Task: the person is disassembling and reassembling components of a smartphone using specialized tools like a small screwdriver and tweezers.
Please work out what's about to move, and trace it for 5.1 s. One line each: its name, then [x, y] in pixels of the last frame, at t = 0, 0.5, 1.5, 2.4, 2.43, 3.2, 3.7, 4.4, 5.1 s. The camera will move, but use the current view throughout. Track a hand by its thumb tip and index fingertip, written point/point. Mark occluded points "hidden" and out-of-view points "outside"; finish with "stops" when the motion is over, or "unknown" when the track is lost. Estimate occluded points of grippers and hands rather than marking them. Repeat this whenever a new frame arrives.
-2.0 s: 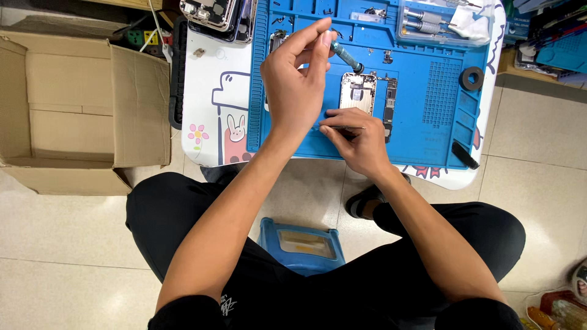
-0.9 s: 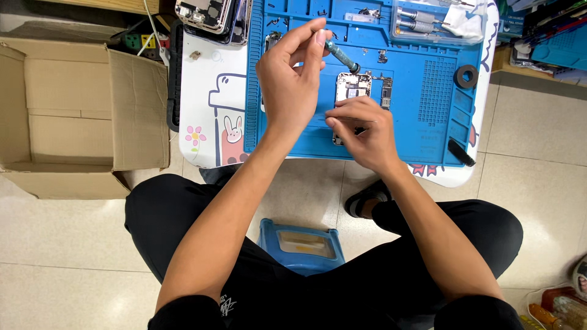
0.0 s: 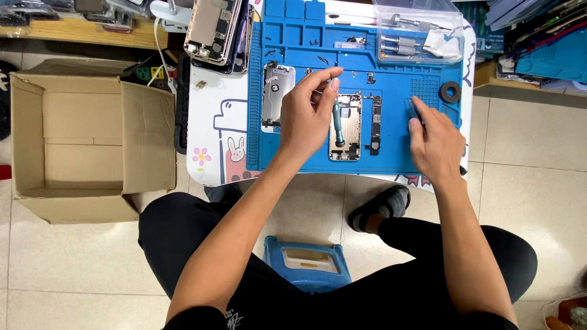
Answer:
small blue precision screwdriver: [337, 121] [354, 121] [406, 129] [423, 125] [422, 125] [397, 137] [395, 137] [394, 137] [402, 132]
left hand: [334, 80]/[342, 70] [346, 88]/[342, 82] [375, 126]/[361, 141] [362, 103]/[361, 128] [363, 105]/[363, 123] [338, 150]/[339, 150] [335, 148]/[337, 147] [336, 148]/[338, 148] [314, 131]/[314, 134]
right hand: [416, 119]/[413, 101] [419, 135]/[412, 117] [407, 122]/[392, 122] [425, 116]/[414, 122] [425, 116]/[415, 123] [389, 128]/[394, 134] [388, 129]/[392, 135] [385, 130]/[390, 136] [394, 122]/[397, 130]

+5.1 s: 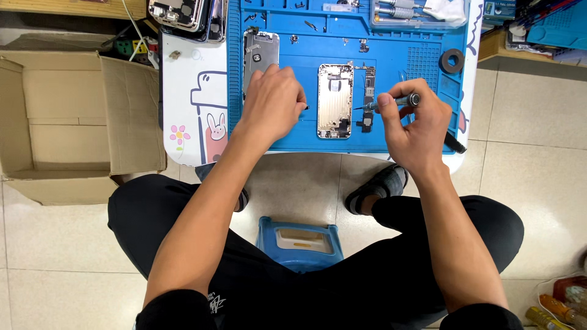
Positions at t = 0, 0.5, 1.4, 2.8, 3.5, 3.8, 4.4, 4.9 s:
small blue precision screwdriver: [393, 103] [368, 112] [466, 83] hidden hidden hidden hidden [448, 99]
curved metal tweezers: [402, 78] [402, 78] [402, 78] [402, 78] [394, 101] [407, 113] [423, 108] [385, 87]
left hand: [300, 105]/[299, 108] [296, 103]/[294, 114] [294, 108]/[295, 111] [284, 109]/[289, 113] stops
right hand: [383, 91]/[387, 100] [356, 107]/[361, 112] [465, 85]/[474, 86] [405, 96]/[417, 95] [398, 96]/[409, 99] [416, 104]/[419, 114] [432, 103]/[432, 110] [396, 93]/[380, 85]

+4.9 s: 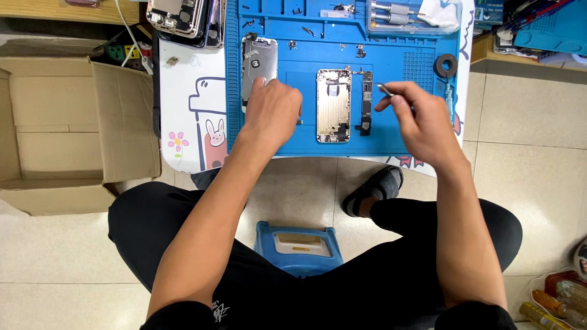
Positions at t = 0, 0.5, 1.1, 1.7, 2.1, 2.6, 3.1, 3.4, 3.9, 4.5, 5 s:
curved metal tweezers: [394, 96] [358, 128] [355, 128] [319, 115] [309, 116] [311, 116] [328, 111] [332, 110] [332, 110] [345, 105] [408, 90]
left hand: [287, 114]/[291, 116] [284, 114]/[289, 117] [284, 113]/[288, 116] [285, 110]/[290, 113] [283, 103]/[287, 106] [288, 106]/[291, 102] [292, 116]/[291, 104] [284, 111]/[289, 106] [283, 110]/[288, 103] [282, 111]/[288, 105] [320, 109]/[315, 120]
right hand: [396, 98]/[380, 90] [351, 129]/[352, 126] [351, 127]/[349, 126] [321, 112]/[320, 113] [310, 114]/[308, 114] [311, 116]/[309, 114] [321, 110]/[319, 108] [324, 109]/[324, 105] [325, 109]/[324, 106] [340, 103]/[340, 102] [406, 92]/[406, 81]

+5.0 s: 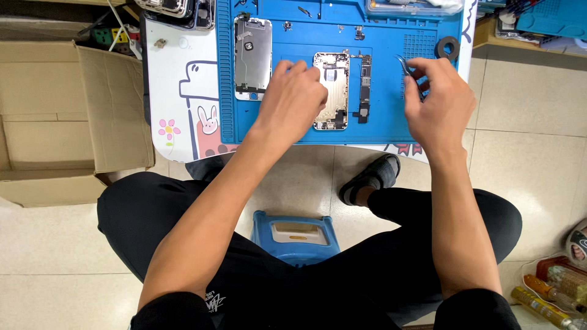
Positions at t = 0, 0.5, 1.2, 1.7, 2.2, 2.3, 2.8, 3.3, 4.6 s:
curved metal tweezers: [409, 73] [413, 84] [413, 82] [420, 89] stops
open smartphone rear housing: [331, 92] [331, 92] [333, 91] [334, 90] [333, 91] [333, 91] [337, 99] [319, 59] [308, 77]
left hand: [317, 95]/[312, 106] [317, 95]/[321, 97] [329, 103]/[337, 54] [333, 105]/[342, 47] [333, 108]/[340, 44] [335, 108]/[339, 41] [341, 100]/[339, 68] [306, 37]/[298, 30] [307, 96]/[310, 61]
right hand: [407, 76]/[408, 64] [414, 91]/[416, 82] [410, 76]/[418, 75] [403, 84]/[404, 84] [378, 100]/[374, 100] [375, 102]/[371, 102] [351, 106]/[351, 99] [329, 98]/[352, 50] [334, 96]/[332, 69]

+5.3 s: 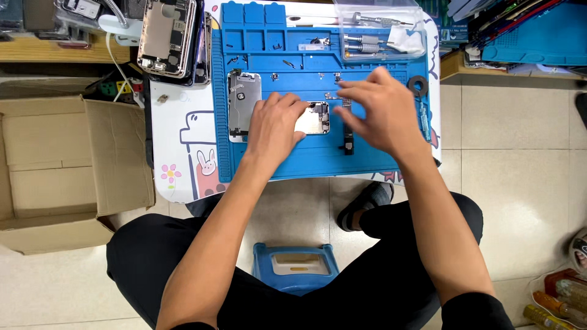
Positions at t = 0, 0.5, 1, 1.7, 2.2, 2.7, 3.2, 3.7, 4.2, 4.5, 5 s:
small blue precision screwdriver: [424, 119] [427, 125] [426, 122] [435, 99] [372, 103] [345, 108] stops
left hand: [299, 136]/[306, 108] [317, 135]/[313, 104] [321, 132]/[324, 119] [317, 135]/[324, 123] [318, 136]/[323, 124] [319, 136]/[321, 124] [318, 137]/[321, 122] stops
right hand: [338, 109]/[339, 98] [425, 109]/[434, 110] [425, 116]/[433, 122] [427, 98]/[432, 94] [360, 99]/[364, 101] [337, 100]/[343, 105] [340, 100]/[344, 103] [338, 103]/[344, 105] stops

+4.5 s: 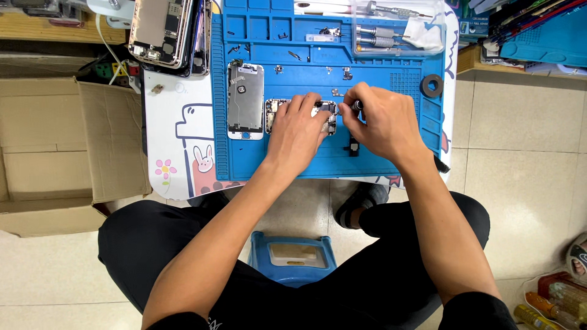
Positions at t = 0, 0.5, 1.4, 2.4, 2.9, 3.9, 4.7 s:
right hand: [344, 103]/[349, 105] [344, 102]/[350, 104] [346, 88]/[347, 89] [346, 102]/[345, 89] [345, 96]/[344, 94] [344, 96]/[344, 94] [343, 102]/[346, 98]

